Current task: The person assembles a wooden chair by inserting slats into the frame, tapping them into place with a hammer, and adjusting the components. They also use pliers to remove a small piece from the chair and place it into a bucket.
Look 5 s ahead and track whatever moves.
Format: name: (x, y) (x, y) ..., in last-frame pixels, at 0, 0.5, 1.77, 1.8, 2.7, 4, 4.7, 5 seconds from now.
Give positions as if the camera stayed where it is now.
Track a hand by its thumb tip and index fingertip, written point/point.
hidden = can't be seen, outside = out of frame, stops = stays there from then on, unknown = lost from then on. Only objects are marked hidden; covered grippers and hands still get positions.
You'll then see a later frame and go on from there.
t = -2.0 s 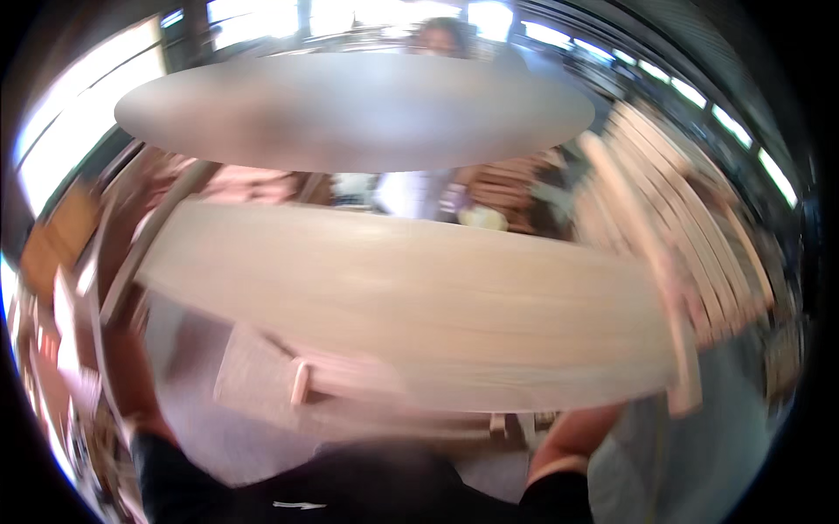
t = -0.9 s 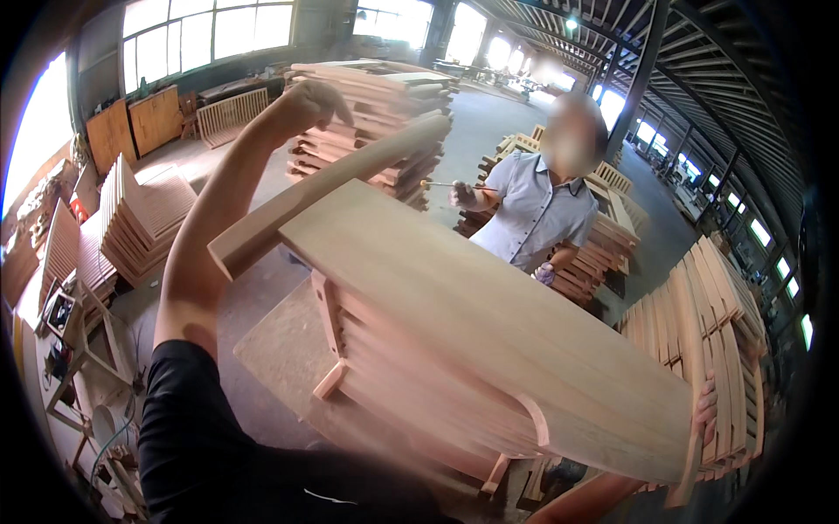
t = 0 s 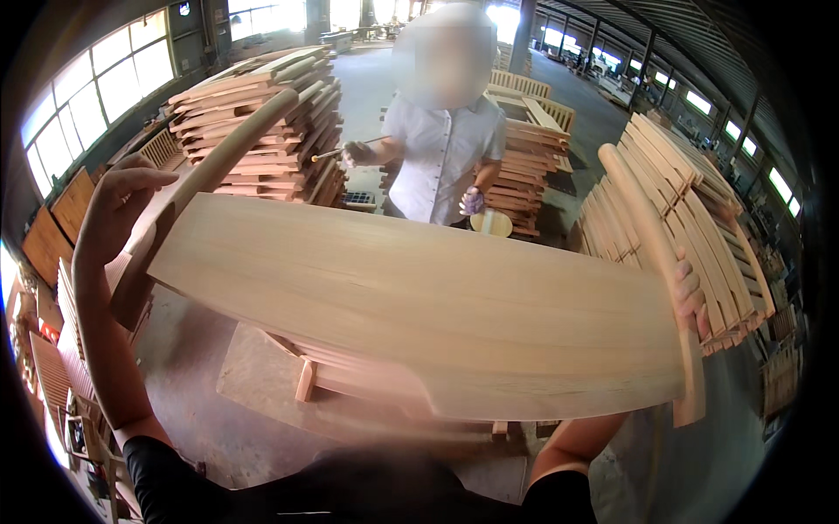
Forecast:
slatted wooden chair frame: (413, 334) (422, 334) (460, 339) (457, 339) (365, 346) (271, 310) (290, 313) (292, 318)
rubber mallet with wooden handle: hidden hidden hidden hidden (540, 414) (107, 218) (126, 209) (116, 224)
left hand: (157, 191)/(170, 180) (156, 178)/(172, 157) (169, 286)/(153, 223) (165, 285)/(152, 228) (142, 322)/(131, 255) (135, 322)/(139, 314) (118, 328)/(132, 317) (120, 329)/(132, 321)
right hand: (699, 311)/(680, 317) (698, 312)/(681, 313) (611, 358)/(602, 358) (598, 367)/(593, 369) (541, 413)/(535, 421) (288, 141)/(317, 111) (288, 88)/(304, 72) (246, 111)/(261, 82)

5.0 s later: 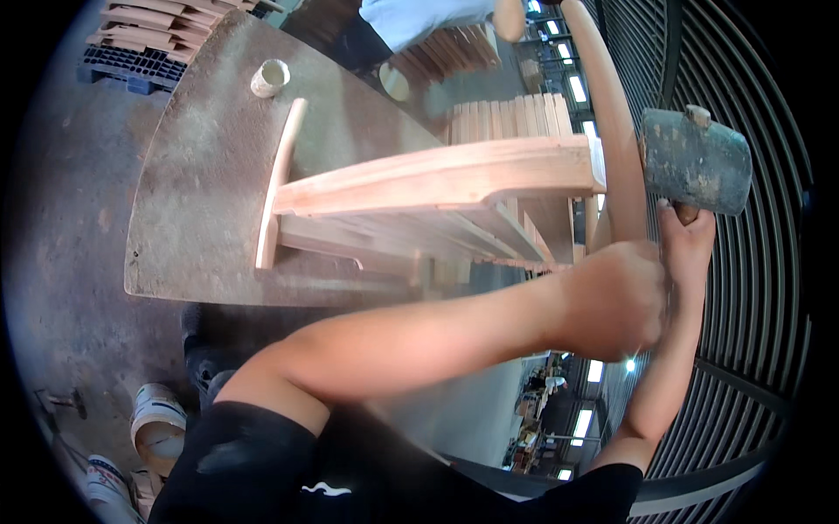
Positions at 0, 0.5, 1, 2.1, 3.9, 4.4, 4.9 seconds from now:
slatted wooden chair frame: (439, 203) (439, 204) (439, 196) (425, 197) (576, 318) (491, 246) (489, 252)
rubber mallet with wooden handle: (692, 177) (743, 215) (769, 238) (672, 162) (646, 360) (469, 279) (435, 249)
left hand: (635, 331)/(630, 317) (628, 338)/(623, 326) (635, 319)/(627, 310) (634, 314)/(627, 306) (633, 287)/(619, 270) (660, 288)/(653, 172) (503, 249)/(463, 168)
right hand: (668, 204)/(674, 198) (713, 230)/(711, 233) (747, 236)/(749, 236) (645, 197)/(648, 203) (640, 345)/(640, 349) (469, 277)/(470, 281) (441, 248)/(441, 257)

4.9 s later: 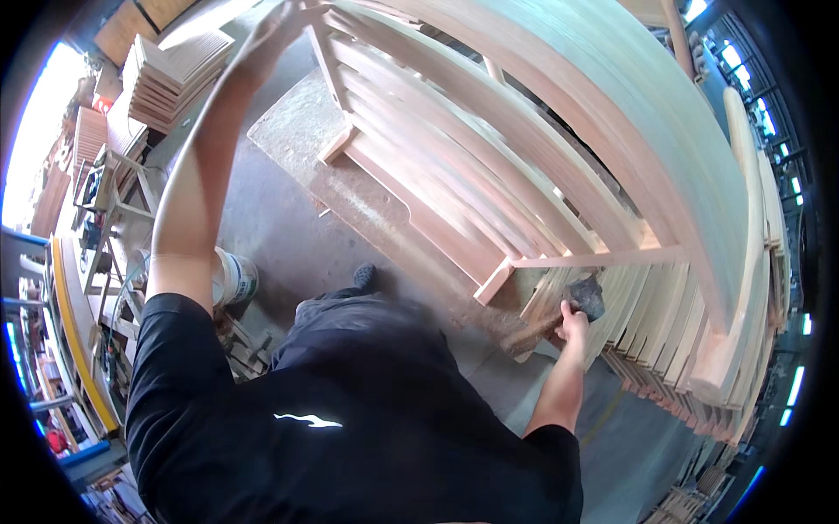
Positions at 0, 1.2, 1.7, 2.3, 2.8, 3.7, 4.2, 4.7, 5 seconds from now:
slatted wooden chair frame: (478, 144) (484, 122) (453, 108) (230, 336) outside (192, 515) (202, 513) (201, 503) (198, 491)
rubber mallet with wooden handle: (572, 310) (416, 236) hidden hidden hidden hidden hidden hidden hidden
left hand: (285, 8)/outside (431, 204)/(429, 204) (402, 218)/(406, 215) (254, 351)/(257, 341) outside outside outside outside outside
right hand: (571, 301)/(568, 315) (584, 29)/outside (672, 19)/outside outside (41, 216)/(47, 185) (117, 393)/(121, 391) (128, 397)/(132, 395) (134, 392)/(138, 387) (138, 379)/(138, 376)

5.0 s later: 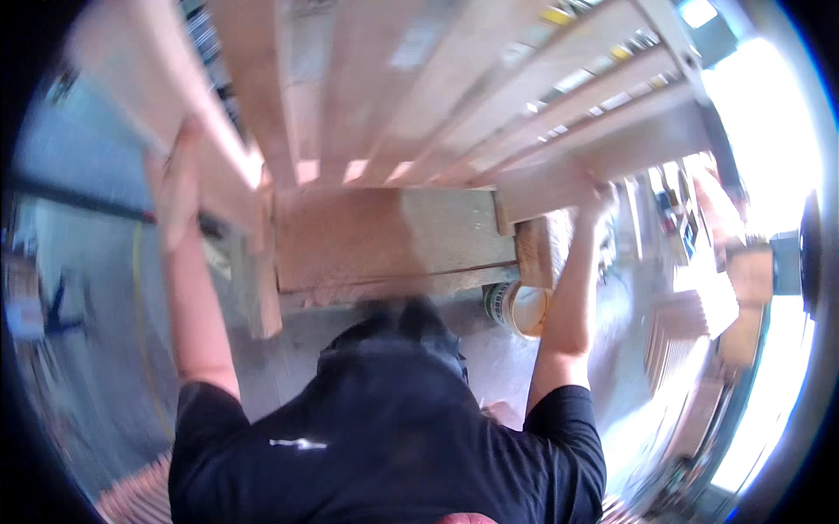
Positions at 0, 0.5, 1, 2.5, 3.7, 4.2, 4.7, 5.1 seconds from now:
slatted wooden chair frame: (426, 92) (457, 80) (413, 87) (391, 99) (414, 111) (400, 117) (421, 124) (417, 116)
left hand: (191, 118)/(178, 103) (170, 128)/(159, 124) (184, 140)/(173, 133) (221, 161)/(211, 166) (211, 167)/(202, 170) (220, 164)/(212, 171) (220, 169)/(211, 168) (221, 172)/(211, 175)
right hand: (586, 173)/(587, 174) (567, 164)/(574, 172) (573, 162)/(577, 166) (569, 149)/(575, 153) (555, 144)/(556, 146) (552, 155)/(557, 155) stops

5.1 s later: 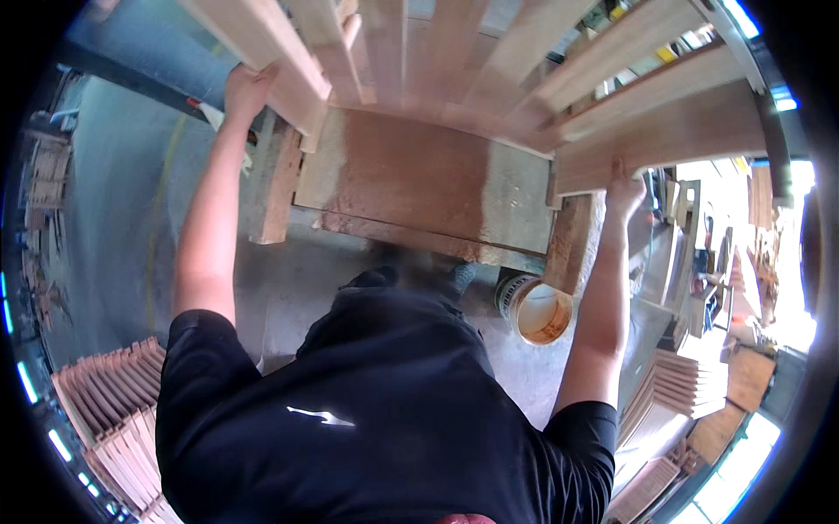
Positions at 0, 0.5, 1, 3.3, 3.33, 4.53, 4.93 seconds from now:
slatted wooden chair frame: (492, 65) (458, 48) (459, 46) (462, 61) (461, 61) (458, 45) (460, 47)
left hand: (277, 64)/(268, 67) (283, 66)/(275, 66) (282, 65)/(273, 69) (273, 66)/(262, 73) (274, 66)/(263, 72) (287, 50)/(282, 48) (288, 50)/(280, 52)

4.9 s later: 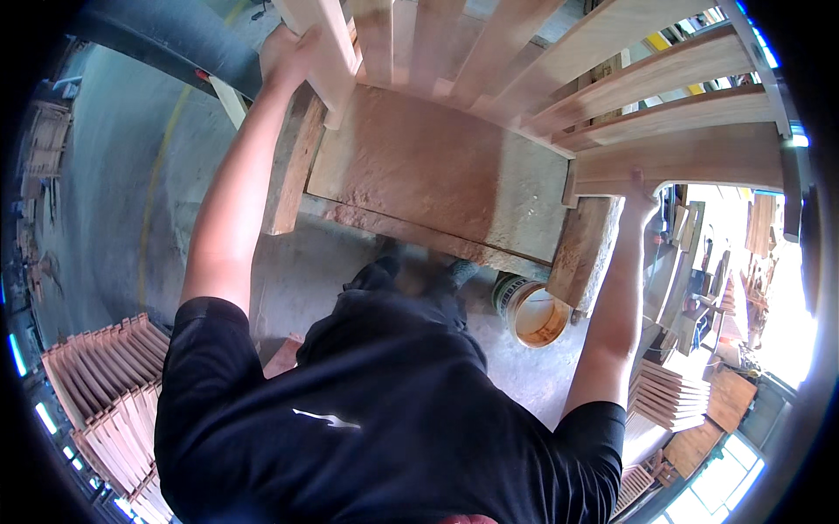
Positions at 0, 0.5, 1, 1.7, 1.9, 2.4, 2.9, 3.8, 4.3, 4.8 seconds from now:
slatted wooden chair frame: (505, 52) (499, 54) (496, 56) (500, 70) (516, 77) (490, 67) (467, 35) (456, 15) outside outside
left hand: (320, 29)/(310, 29) (320, 27)/(307, 31) (321, 25)/(309, 29) (317, 29)/(305, 33) (315, 25)/(306, 27) (310, 25)/(300, 28) (290, 23)/(282, 23) (289, 17)/(277, 24) stops
right hand: (639, 167)/(634, 176) (635, 172)/(638, 174) (638, 167)/(635, 180) (632, 169)/(645, 172) (633, 165)/(640, 169) (632, 165)/(635, 165) (585, 242)/(605, 237) (582, 252)/(608, 251) stops

